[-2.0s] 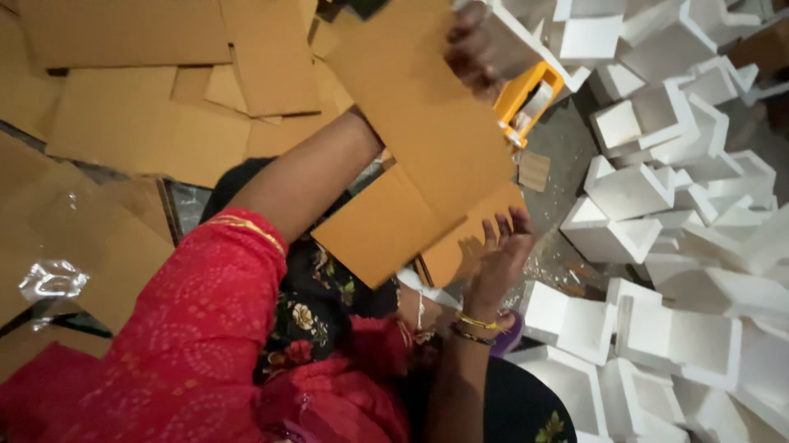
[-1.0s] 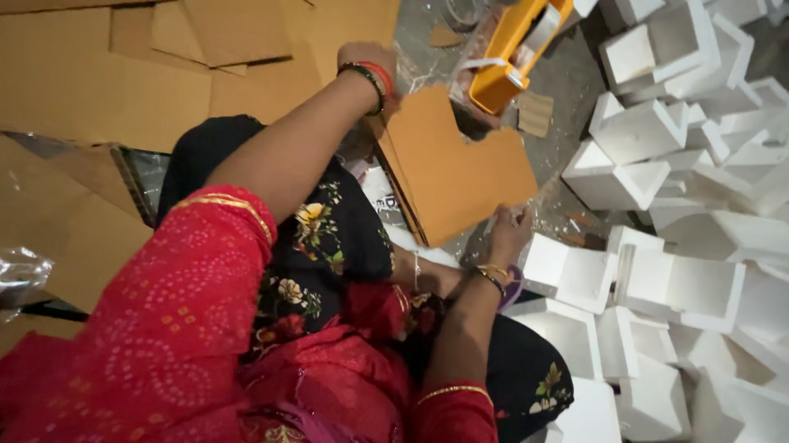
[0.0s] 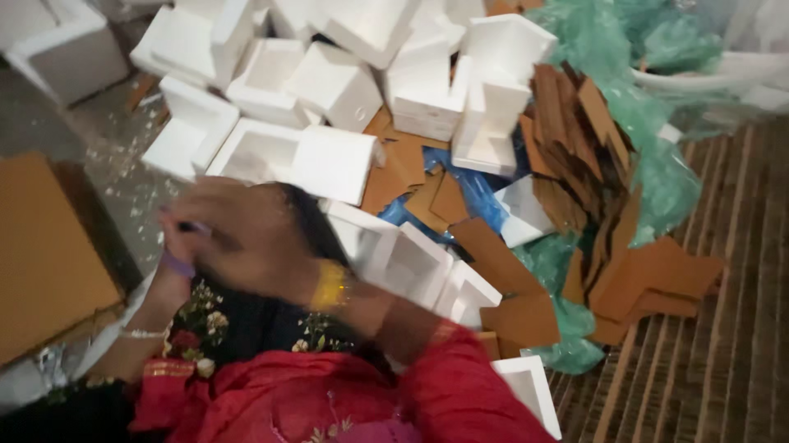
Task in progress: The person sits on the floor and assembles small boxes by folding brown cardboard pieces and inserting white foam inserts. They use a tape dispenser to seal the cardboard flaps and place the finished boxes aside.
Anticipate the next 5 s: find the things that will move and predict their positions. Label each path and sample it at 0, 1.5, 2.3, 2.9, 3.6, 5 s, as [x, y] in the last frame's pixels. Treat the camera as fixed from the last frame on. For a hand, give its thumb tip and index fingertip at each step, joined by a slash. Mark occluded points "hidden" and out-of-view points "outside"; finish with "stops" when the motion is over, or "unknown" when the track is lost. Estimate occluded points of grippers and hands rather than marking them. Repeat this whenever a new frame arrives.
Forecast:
thick bundle of brown L-shaped cardboard: [653, 281] [428, 171] [127, 176] [140, 189] [111, 165] outside
left hand: [162, 208]/[194, 198] [167, 104]/[202, 106] [95, 168]/[90, 161] [118, 184]/[66, 131] [109, 182]/[46, 109] [148, 133]/[142, 146]
right hand: [187, 245]/[188, 217] [456, 239]/[459, 238] [244, 110]/[235, 110] [230, 163]/[225, 134] [245, 166]/[239, 131] [281, 89]/[284, 62]

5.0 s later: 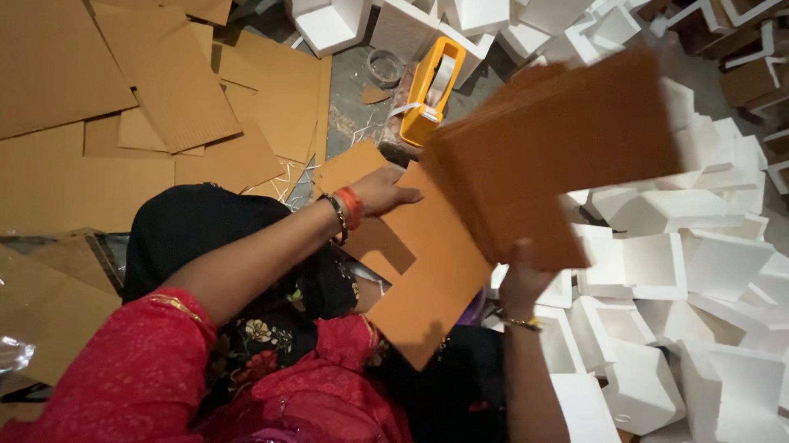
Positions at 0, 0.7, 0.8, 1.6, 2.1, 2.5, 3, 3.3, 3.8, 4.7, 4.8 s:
thick bundle of brown L-shaped cardboard: [542, 154] [597, 205] [481, 284] [366, 310] [470, 147] [428, 178] [409, 186] [399, 214] [543, 158] [553, 187] [582, 183]
thin bundle of brown L-shaped cardboard: [386, 250] [386, 250] [386, 250] [386, 250] [386, 250] [386, 250] [386, 250] [386, 250] [386, 250] [386, 250] [420, 228]
white foam corner insert: [549, 287] [549, 287] [549, 287] [549, 287] [549, 287] [549, 287] [549, 287] [549, 287] [549, 287] [549, 287] [538, 244]
left hand: [424, 195]/[410, 196] [390, 190]/[387, 191] [396, 209]/[395, 207] [409, 216]/[425, 247] [409, 175]/[411, 112] [392, 186]/[394, 128] [376, 199]/[381, 142] [360, 200]/[381, 151] [365, 229]/[344, 172] [367, 241]/[367, 195] [366, 244]/[367, 201]
right hand: [518, 239]/[533, 226] [599, 255]/[586, 240] [534, 277]/[523, 259] [429, 291]/[421, 241] [503, 202]/[557, 185] [466, 231]/[509, 200] [420, 242]/[447, 213] [445, 221]/[458, 201] [548, 215]/[554, 208] [567, 217]/[581, 216] [578, 212]/[598, 212]

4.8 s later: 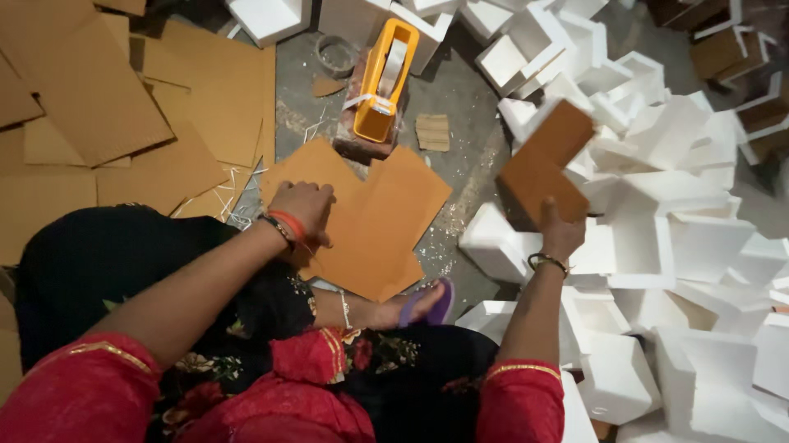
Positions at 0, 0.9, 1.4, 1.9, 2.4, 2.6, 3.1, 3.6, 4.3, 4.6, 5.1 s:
tan L-shaped cardboard sheet: [330, 182] [330, 182] [330, 182] [330, 182] [330, 182] [330, 182] [330, 182] [330, 182] [330, 182] [330, 182] [367, 208]
thick bundle of brown L-shaped cardboard: [545, 170] [452, 162] stops
thin bundle of brown L-shaped cardboard: [370, 234] [398, 102] [372, 188] [380, 173] [399, 145] [395, 168] [344, 219] [305, 237] [438, 188] [365, 223] [475, 165]
left hand: [327, 247]/[325, 200] [343, 162]/[335, 130] [338, 186]/[342, 151] [326, 140]/[325, 128] [313, 126]/[312, 105] [308, 124]/[327, 127] [355, 193]/[380, 206] [354, 216]/[380, 232] [339, 196]/[340, 121] [322, 218]/[343, 186] [329, 219]/[299, 155]
right hand: [546, 197]/[566, 196] [512, 163]/[536, 159] [413, 220]/[429, 196] [434, 191]/[448, 179] [516, 187]/[507, 173] [519, 186]/[511, 173] [427, 240]/[423, 232] [350, 301]/[334, 250] [483, 202]/[488, 188] [424, 226]/[431, 193] [503, 174]/[494, 171]

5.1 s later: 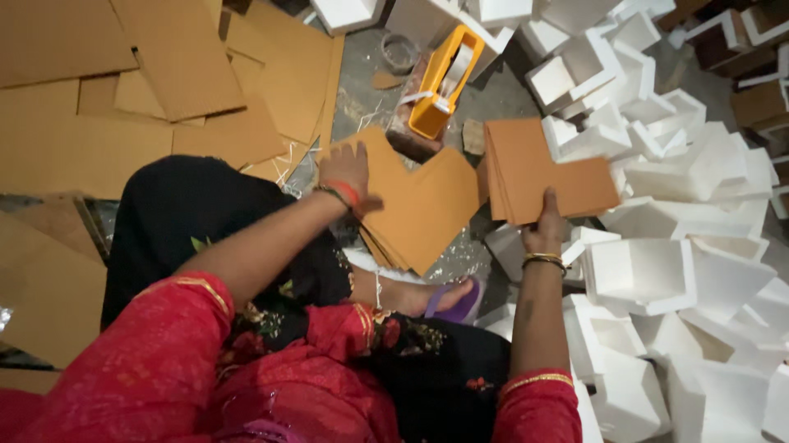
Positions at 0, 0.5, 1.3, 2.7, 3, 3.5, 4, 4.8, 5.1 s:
tan L-shaped cardboard sheet: [413, 203] [479, 244] [467, 252] [401, 183] [397, 160] [472, 209] [503, 241] [477, 165] [475, 182]
thin bundle of brown L-shaped cardboard: [539, 176] [581, 152] [551, 166] [526, 159] stops
white foam corner insert: [518, 252] [518, 252] [518, 252] [515, 208] [426, 208] [435, 257] [457, 252] [418, 181] [413, 189]
brown L-shaped cardboard sheet: hidden hidden hidden [533, 144] [533, 144] [533, 144] [533, 144] [532, 137] [533, 161]
left hand: [377, 207]/[358, 141] [382, 220]/[409, 214] [352, 287]/[388, 293] [382, 127]/[377, 105] [385, 126]/[388, 108] [406, 239]/[438, 213] [417, 237]/[445, 211] [381, 174]/[411, 149] [381, 170]/[408, 144]
right hand: [552, 189]/[542, 185] [592, 180]/[584, 172] [557, 192]/[548, 185] [540, 225]/[566, 205] [459, 219]/[473, 202] [496, 213]/[517, 187] [527, 264]/[522, 228] [493, 185]/[515, 174] [526, 202]/[527, 198]

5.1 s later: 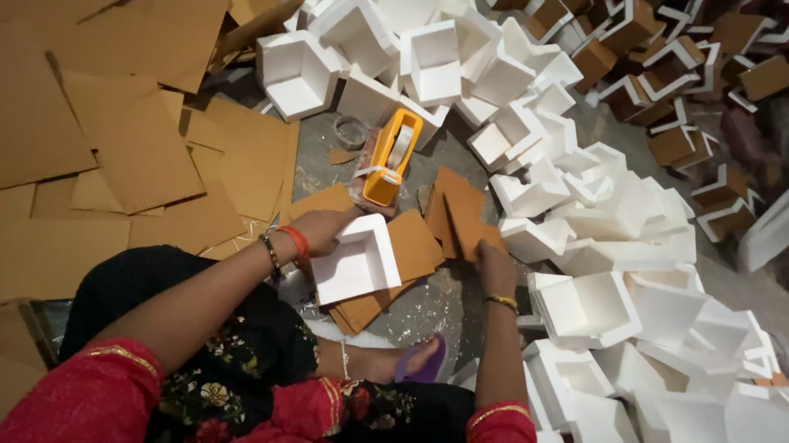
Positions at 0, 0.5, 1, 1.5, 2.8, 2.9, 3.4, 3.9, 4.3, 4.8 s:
tan L-shaped cardboard sheet: [407, 246] [409, 251] [406, 251] [406, 250] [415, 269] [472, 269] [540, 263] [530, 272] [427, 255] [400, 232]
white foam corner insert: [355, 258] [357, 260] [355, 262] [353, 259] [403, 307] [405, 293] [447, 246] [439, 246] [368, 246] [367, 224]
brown L-shaped cardboard sheet: [469, 219] [636, 188] [646, 198] [691, 245] [728, 402] [755, 420] outside outside [591, 241] [325, 274]
left hand: [336, 242]/[360, 215] [336, 248]/[356, 218] [334, 248]/[356, 217] [333, 244]/[355, 214] [379, 274]/[418, 283] [382, 267]/[419, 243] [422, 213]/[480, 173] [414, 217]/[460, 174] [346, 231]/[365, 199] [346, 232]/[357, 205]
right hand: [480, 254]/[480, 250] [609, 237]/[614, 220] [613, 242]/[609, 231] [657, 268]/[679, 266] [731, 367]/[748, 390] [742, 373]/[755, 384] outside/[788, 435] [788, 414]/outside [525, 265]/[541, 263] [338, 333]/[328, 296]

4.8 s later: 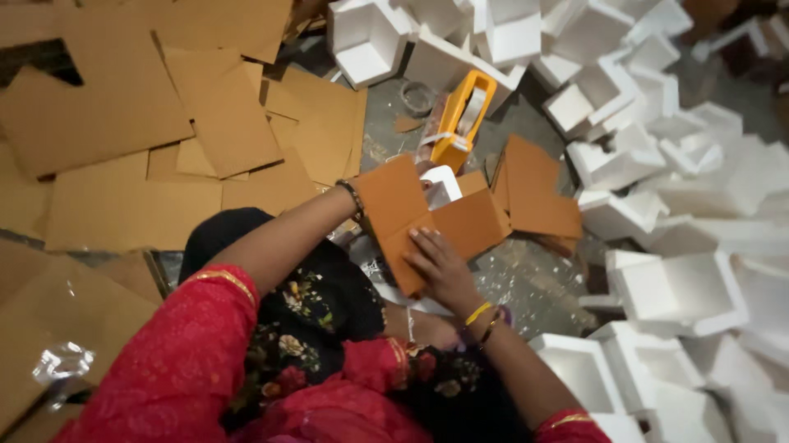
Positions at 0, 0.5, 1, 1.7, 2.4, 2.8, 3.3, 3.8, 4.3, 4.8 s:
tan L-shaped cardboard sheet: [475, 197] [467, 207] [467, 220] [445, 213] [447, 182] [434, 169] [431, 169] [432, 172] [454, 201] [433, 166]
white foam corner insert: [440, 188] [442, 209] [418, 211] [424, 207] [432, 188] [422, 175] [422, 176] [423, 179] [438, 206] [425, 167]
brown L-shaped cardboard sheet: [422, 228] [433, 223] [402, 228] [408, 226] [414, 216] [407, 207] [410, 208] [407, 213] [415, 225] [428, 179]
left hand: [420, 196]/[431, 169] [433, 209]/[430, 173] [398, 199]/[422, 165] [414, 195]/[436, 174] [409, 172]/[431, 157] [411, 173]/[423, 154] [398, 174]/[424, 157] [396, 176]/[423, 163] [416, 191]/[449, 184] [383, 123]/[393, 129]
right hand: [413, 291]/[406, 255] [385, 278]/[407, 232] [496, 228]/[498, 236] [441, 239]/[454, 215] [425, 202]/[437, 182] [482, 145]/[471, 149] [452, 186]/[448, 203] [447, 152]/[437, 156] [461, 197]/[455, 191] [467, 189]/[477, 179]

